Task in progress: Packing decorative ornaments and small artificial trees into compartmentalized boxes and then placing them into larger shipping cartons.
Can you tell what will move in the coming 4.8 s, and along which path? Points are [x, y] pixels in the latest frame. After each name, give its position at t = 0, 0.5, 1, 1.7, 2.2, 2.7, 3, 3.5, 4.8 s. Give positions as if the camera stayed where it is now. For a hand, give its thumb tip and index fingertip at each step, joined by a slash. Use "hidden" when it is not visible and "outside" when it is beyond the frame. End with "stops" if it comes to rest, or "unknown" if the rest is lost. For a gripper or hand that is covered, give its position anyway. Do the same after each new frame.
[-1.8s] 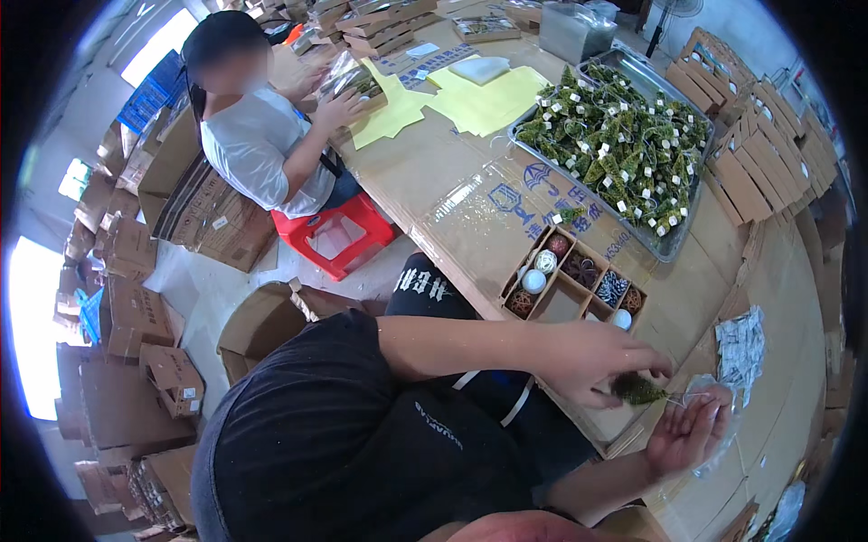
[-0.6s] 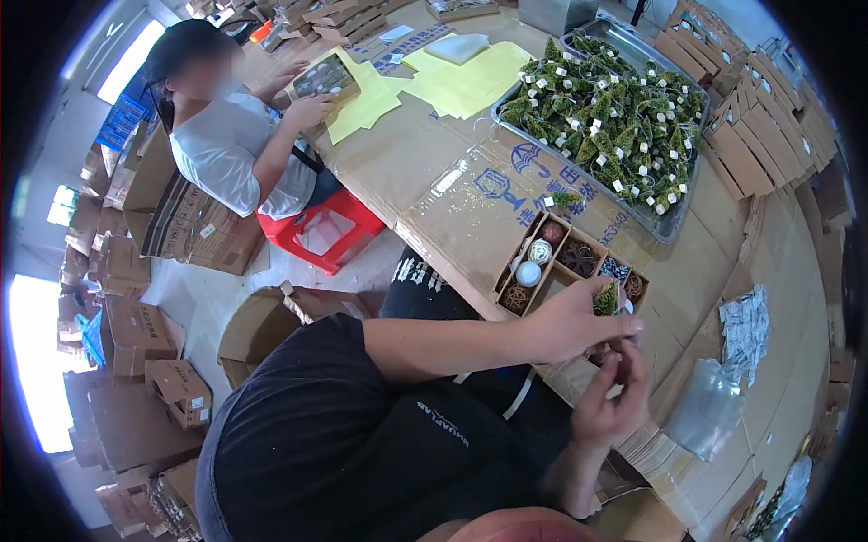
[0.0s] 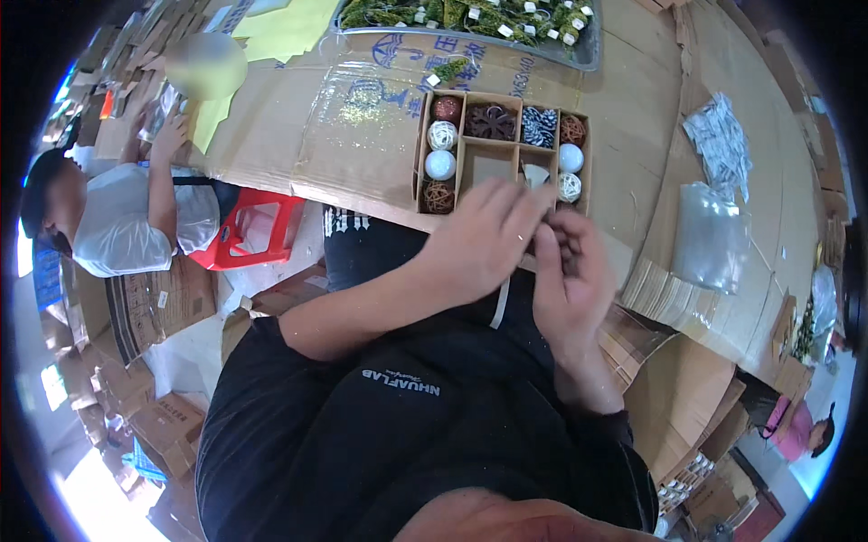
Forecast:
pair of small green artificial trees: [540, 235] [493, 193] [482, 188] stops
small green artificial trees with white bases: [448, 70] [448, 70] [448, 70] [448, 70] [448, 70] [450, 81] [433, 27] [536, 252] hidden
left hand: [524, 233]/[550, 192] [491, 243]/[495, 172] [436, 230]/[446, 181] [329, 159]/[332, 162] [328, 161]/[330, 163] [328, 160]/[329, 163] [327, 158]/[328, 163] [570, 251]/[576, 202] [515, 252]/[558, 224]
right hand: [540, 230]/[546, 219] [499, 154]/[497, 151] [527, 62]/[529, 64] outside [479, 59]/[458, 51] [473, 59]/[470, 52] [456, 0]/[461, 7] [537, 206]/[528, 194] [504, 263]/[477, 286]

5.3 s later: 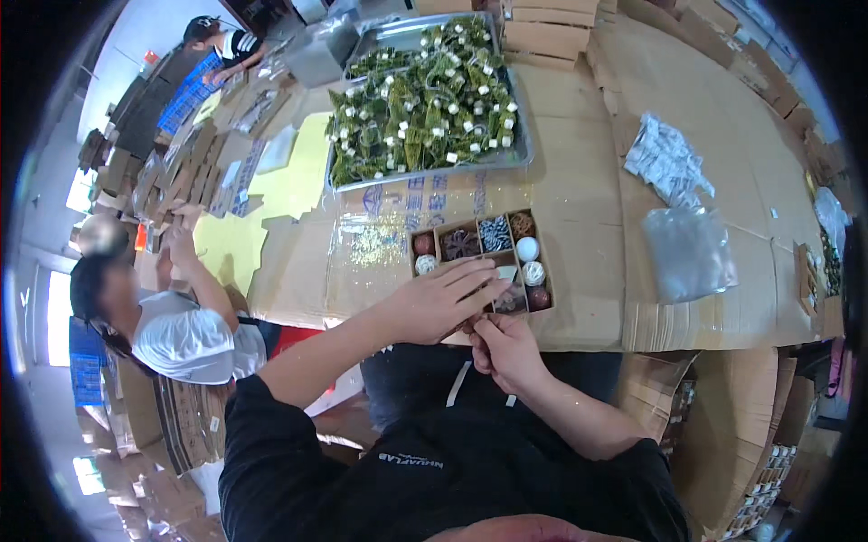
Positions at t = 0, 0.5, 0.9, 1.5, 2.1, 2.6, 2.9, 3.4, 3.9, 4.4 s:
small white desiccant packet: hidden hidden hidden hidden hidden hidden hidden hidden [668, 171] [506, 281]
left hand: [468, 323]/[506, 281] [463, 342]/[488, 286] [471, 340]/[490, 282] [375, 264]/[373, 246] [370, 272]/[369, 250] [375, 269]/[372, 248] [373, 271]/[370, 251] [367, 266]/[367, 245] [368, 264]/[368, 245] [363, 270]/[364, 248]
right hand: [475, 314]/[474, 334] [484, 314]/[474, 330] [515, 309]/[498, 306] [536, 153]/[546, 138] [647, 176]/[664, 159] [660, 138]/[664, 151] [656, 143]/[661, 152] [656, 152]/[667, 161] [659, 153]/[671, 168] [508, 273]/[514, 269]

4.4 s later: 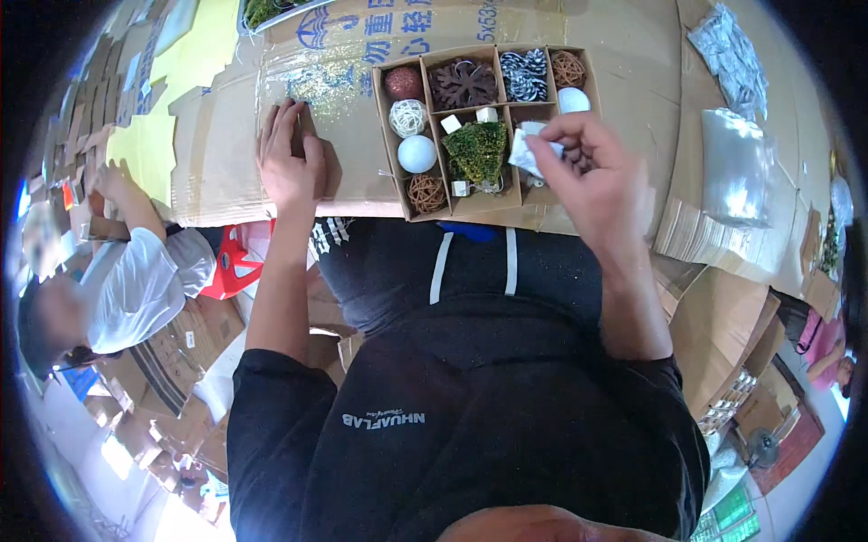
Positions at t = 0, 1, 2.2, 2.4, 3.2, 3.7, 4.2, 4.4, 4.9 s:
small white desiccant packet: [533, 150] [515, 160] hidden hidden hidden hidden hidden hidden hidden
clear plastic box lid: hidden hidden [749, 182] [733, 162] [738, 157] [737, 151] [809, 183] [760, 103] [493, 131]
right hand: [538, 140]/[546, 134] [500, 169]/[518, 146] [710, 116]/[725, 115] [734, 179]/[739, 182] [725, 180]/[719, 175] [727, 173]/[722, 172] [806, 226]/[802, 213] [803, 288]/[791, 281] [625, 132]/[610, 95]

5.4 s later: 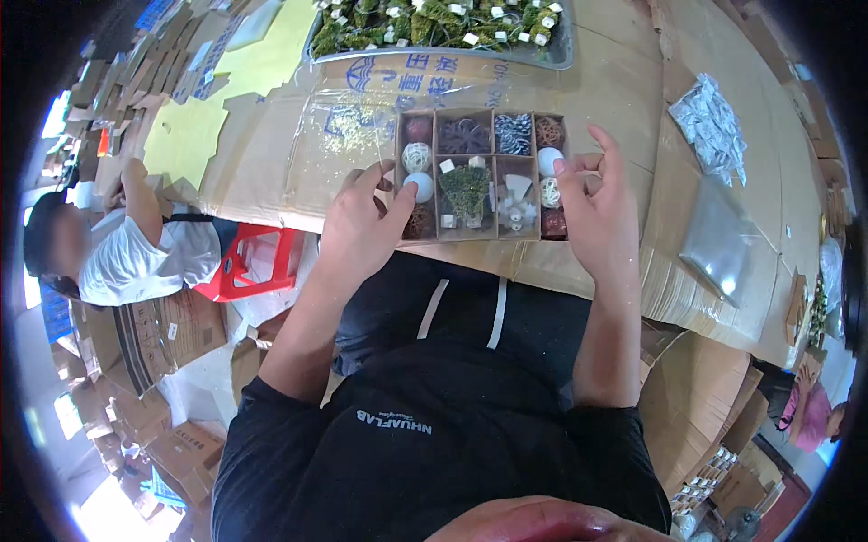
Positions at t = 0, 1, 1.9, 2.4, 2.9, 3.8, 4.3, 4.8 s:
cardboard compartment box of ornaments: [483, 176] [476, 172] [469, 171] [476, 159] [483, 161] [466, 169] [459, 173] [473, 174]
clear plastic box lid: [483, 173] [483, 168] [475, 168] [486, 156] [494, 159] [472, 164] [454, 174] [469, 176]
left hand: [411, 190]/[390, 164] [437, 168]/[383, 119] [483, 194]/[403, 117] [510, 229]/[486, 105] [518, 227]/[509, 96] [520, 222]/[535, 151] [541, 232]/[544, 188] [429, 147]/[384, 125]
right hand: [560, 164]/[592, 134] [551, 162]/[558, 172] [538, 145]/[544, 144] [542, 118]/[530, 110] [549, 105]/[537, 110] [545, 106]/[531, 109] [557, 145]/[556, 141] [555, 145]/[551, 146]

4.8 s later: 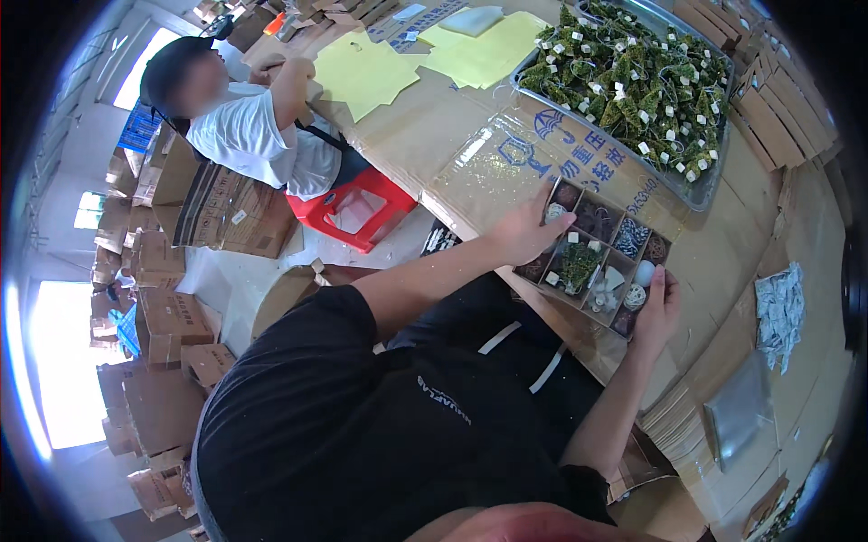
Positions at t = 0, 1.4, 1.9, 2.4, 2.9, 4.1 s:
cardboard compartment box of ornaments: [593, 257] [433, 55] [433, 55] [433, 55] [433, 55] hidden
clear plastic box lid: [593, 257] [436, 52] [436, 52] hidden hidden hidden
pair of small green artificial trees: hidden hidden hidden hidden [701, 91] [699, 147]
left hand: [572, 217]/[545, 178] [497, 160]/[494, 159] [526, 202]/[516, 203] stops
right hand: [659, 269]/[655, 268] [740, 394]/[745, 390] [702, 204]/[707, 205] [705, 93]/[698, 99] [746, 85]/[736, 83] [698, 130]/[698, 137]

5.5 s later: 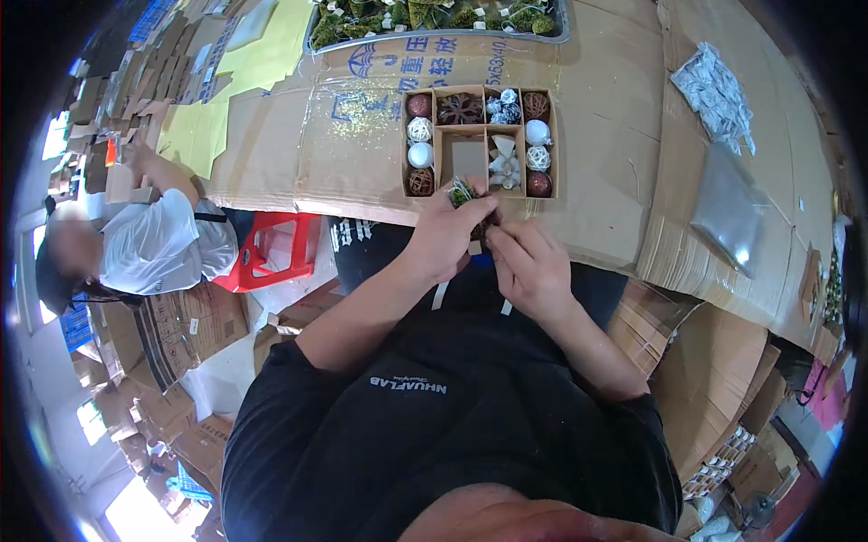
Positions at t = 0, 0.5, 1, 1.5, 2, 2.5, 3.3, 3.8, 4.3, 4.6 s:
pair of small green artificial trees: [467, 207] [471, 167] [474, 183] [458, 171] stops
small green artificial trees with white bases: hidden hidden hidden hidden [541, 19] [534, 18] [514, 35] [483, 217] [468, 231] [475, 238]
left hand: [493, 198]/[485, 190] [480, 183]/[449, 117] [479, 221]/[472, 169] [359, 159]/[356, 163] [359, 165]/[355, 170] [360, 165]/[357, 172] [388, 136]/[376, 122] [510, 223]/[518, 214] [478, 228]/[494, 210] [469, 229]/[509, 211]
right hand: [496, 244]/[493, 229] [476, 141]/[471, 135] [465, 154]/[469, 153] [502, 37]/[516, 33] outside [546, 1]/[561, 3] outside [550, 155]/[542, 153] [512, 257]/[504, 262] [467, 242]/[458, 265]

